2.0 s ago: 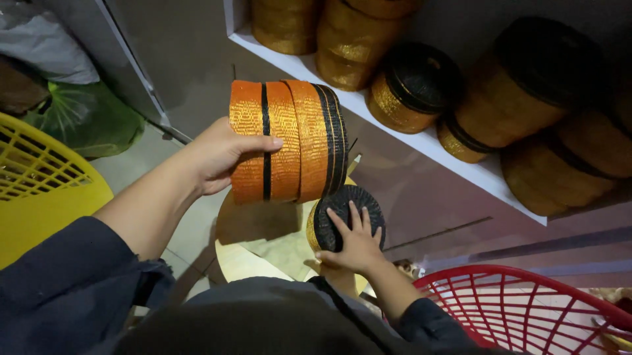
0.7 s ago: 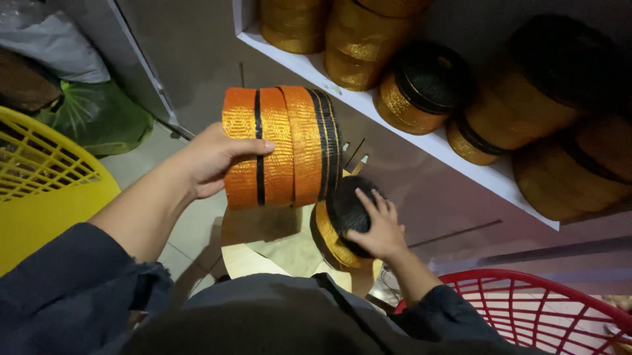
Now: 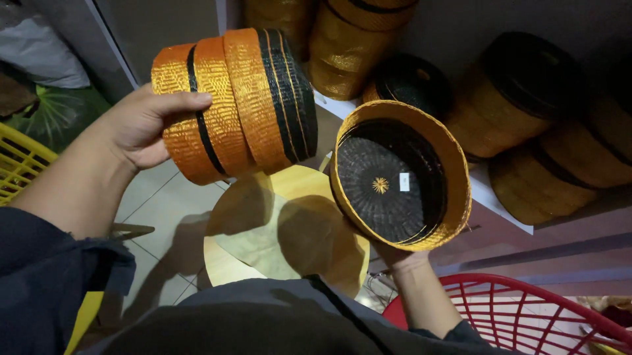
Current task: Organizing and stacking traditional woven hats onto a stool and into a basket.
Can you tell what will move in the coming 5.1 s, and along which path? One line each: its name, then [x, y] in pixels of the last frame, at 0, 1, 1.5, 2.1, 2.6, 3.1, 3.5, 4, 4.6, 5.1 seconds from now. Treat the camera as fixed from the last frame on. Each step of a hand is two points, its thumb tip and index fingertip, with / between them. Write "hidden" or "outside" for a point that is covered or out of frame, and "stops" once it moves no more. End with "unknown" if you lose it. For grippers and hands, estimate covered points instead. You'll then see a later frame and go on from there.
stack of orange and black woven hats: [235, 105] [213, 97] [227, 102] [290, 140] [298, 142] [316, 126] [343, 136] [351, 129] [340, 116] [310, 87]
single orange woven hat with black top: [399, 176] [374, 163] [388, 166] [393, 144] [372, 142] [377, 98] [402, 91] [385, 54] [354, 26] [326, 12]
left hand: [207, 100]/[228, 84] [187, 89]/[207, 76] [195, 93]/[215, 81] [270, 135]/[289, 116] [294, 140]/[309, 123] [311, 114]/[319, 101] [338, 125]/[337, 107] [309, 65]/[288, 48] [273, 54]/[320, 66] [265, 85]/[297, 95]
right hand: [434, 184]/[394, 162] [361, 215]/[395, 149] [412, 196]/[409, 154] [422, 174]/[410, 136] [405, 163]/[386, 131] [414, 164]/[375, 149] [412, 168]/[379, 140] [444, 122]/[392, 107] [413, 93]/[397, 76] [414, 110]/[383, 94]

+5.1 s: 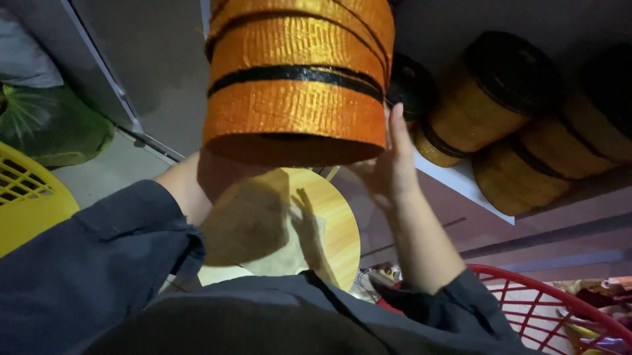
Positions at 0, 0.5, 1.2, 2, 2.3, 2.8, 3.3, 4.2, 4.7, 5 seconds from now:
stack of orange and black woven hats: [296, 84] [315, 122] [318, 142] [342, 134] [346, 138] [334, 110] [300, 184] [326, 153] [268, 154] [260, 184]
single orange woven hat with black top: [311, 8] [335, 43] [343, 67] [374, 52] [370, 50] [340, 29] [282, 95] [339, 80] [320, 120] [317, 178]
left hand: [250, 81]/[283, 92] [244, 58]/[292, 79] [269, 77]/[299, 93] [285, 70]/[297, 60] [299, 73]/[292, 46] [258, 65]/[298, 79] [219, 102]/[243, 104] [228, 123]/[284, 165] [250, 112]/[272, 113] [265, 140]/[274, 157]
right hand: [399, 107]/[368, 91] [397, 126]/[360, 114] [396, 143]/[380, 119] [427, 142]/[388, 122] [436, 134]/[398, 110] [461, 171]/[417, 97] [365, 207]/[374, 134] [363, 186]/[404, 139] [368, 206]/[423, 146] [364, 199]/[365, 119]

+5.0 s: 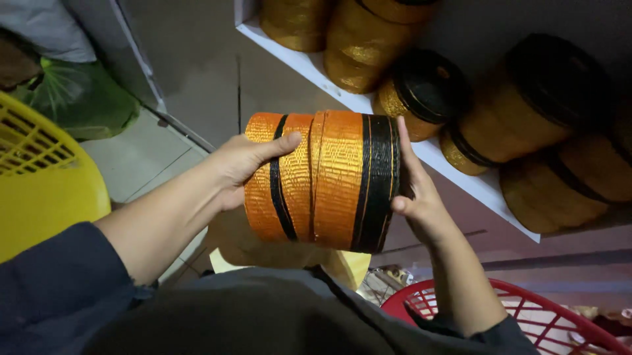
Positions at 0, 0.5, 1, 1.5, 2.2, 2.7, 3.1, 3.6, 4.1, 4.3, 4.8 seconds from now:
stack of orange and black woven hats: [286, 178] [274, 179] [271, 175] [242, 120] [251, 101] [279, 107] [285, 100] [248, 68] [217, 66] [240, 72] [317, 104]
single orange woven hat with black top: hidden hidden hidden [356, 208] [330, 240] stops
short stack of orange and black woven hats: [423, 93] [423, 93] [423, 93] [423, 93] [423, 93] [428, 105] [458, 104] [460, 106] [422, 141] [414, 129] [415, 129]
left hand: [296, 134]/[301, 151] [295, 133]/[290, 136] [299, 128]/[305, 140] [225, 80]/[239, 87] [225, 72]/[248, 76] [262, 79]/[280, 83] [268, 73]/[289, 76] [190, 43]/[233, 39] [145, 41]/[198, 24] [195, 65]/[237, 49] [307, 154]/[311, 116]
right hand: [396, 205]/[400, 120] [362, 219]/[395, 120] [353, 234]/[390, 118] [346, 215]/[383, 146] [379, 138]/[418, 91] [399, 141]/[433, 94] [418, 148]/[491, 114] [485, 164]/[441, 141] [456, 201]/[435, 160] [420, 178]/[467, 140] [413, 148]/[454, 123]

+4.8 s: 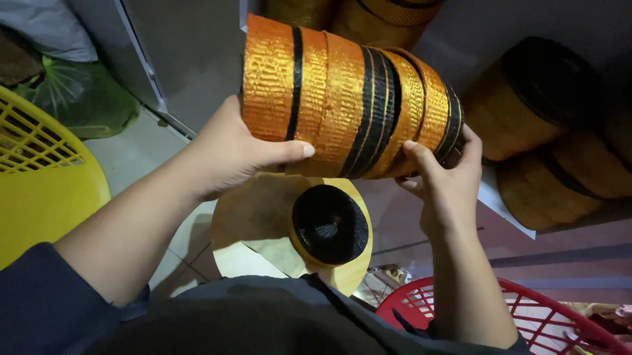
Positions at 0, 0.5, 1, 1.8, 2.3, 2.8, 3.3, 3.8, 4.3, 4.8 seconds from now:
stack of orange and black woven hats: [318, 101] [318, 102] [309, 108] [299, 109] [285, 134] [278, 142] [277, 143] [291, 137] [292, 125] [293, 122]
short stack of orange and black woven hats: [420, 113] [418, 112] [404, 119] [408, 91] [388, 108] [383, 140] [385, 144] [394, 144] [393, 135] [387, 137]
left hand: [307, 150]/[312, 112] [315, 146]/[313, 115] [322, 150]/[306, 114] [250, 62]/[307, 72] [264, 108]/[287, 111] [273, 124]/[290, 124] [266, 88]/[291, 104] [285, 122]/[301, 107] [283, 126]/[300, 115] [292, 101]/[306, 95]
right hand: [412, 145]/[451, 121] [411, 141]/[449, 114] [402, 142]/[432, 121] [395, 159]/[457, 113] [377, 181]/[444, 129] [442, 135]/[399, 123] [434, 159]/[406, 116] [456, 132]/[415, 110] [460, 121]/[421, 92] [452, 124]/[407, 105]

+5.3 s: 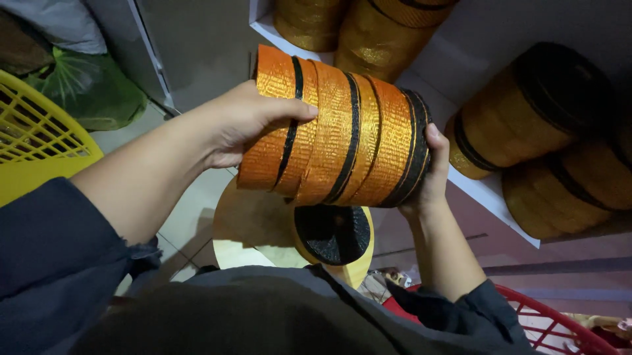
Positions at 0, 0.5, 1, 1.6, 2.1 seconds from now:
stack of orange and black woven hats: [302, 126] [304, 124] [281, 162] [204, 130] [197, 133]
single orange woven hat with black top: [332, 233] [332, 233] [332, 233] [332, 233] [328, 214]
short stack of orange and black woven hats: [391, 143] [401, 128] [358, 125] [280, 107] [270, 111]
left hand: [314, 110]/[321, 99] [295, 134]/[312, 114] [250, 145]/[288, 149] [188, 107]/[211, 108] [174, 109]/[199, 110]
right hand: [433, 127]/[396, 114] [409, 123]/[439, 83] [353, 150]/[392, 65] [309, 222]/[333, 186] [311, 261]/[317, 203]

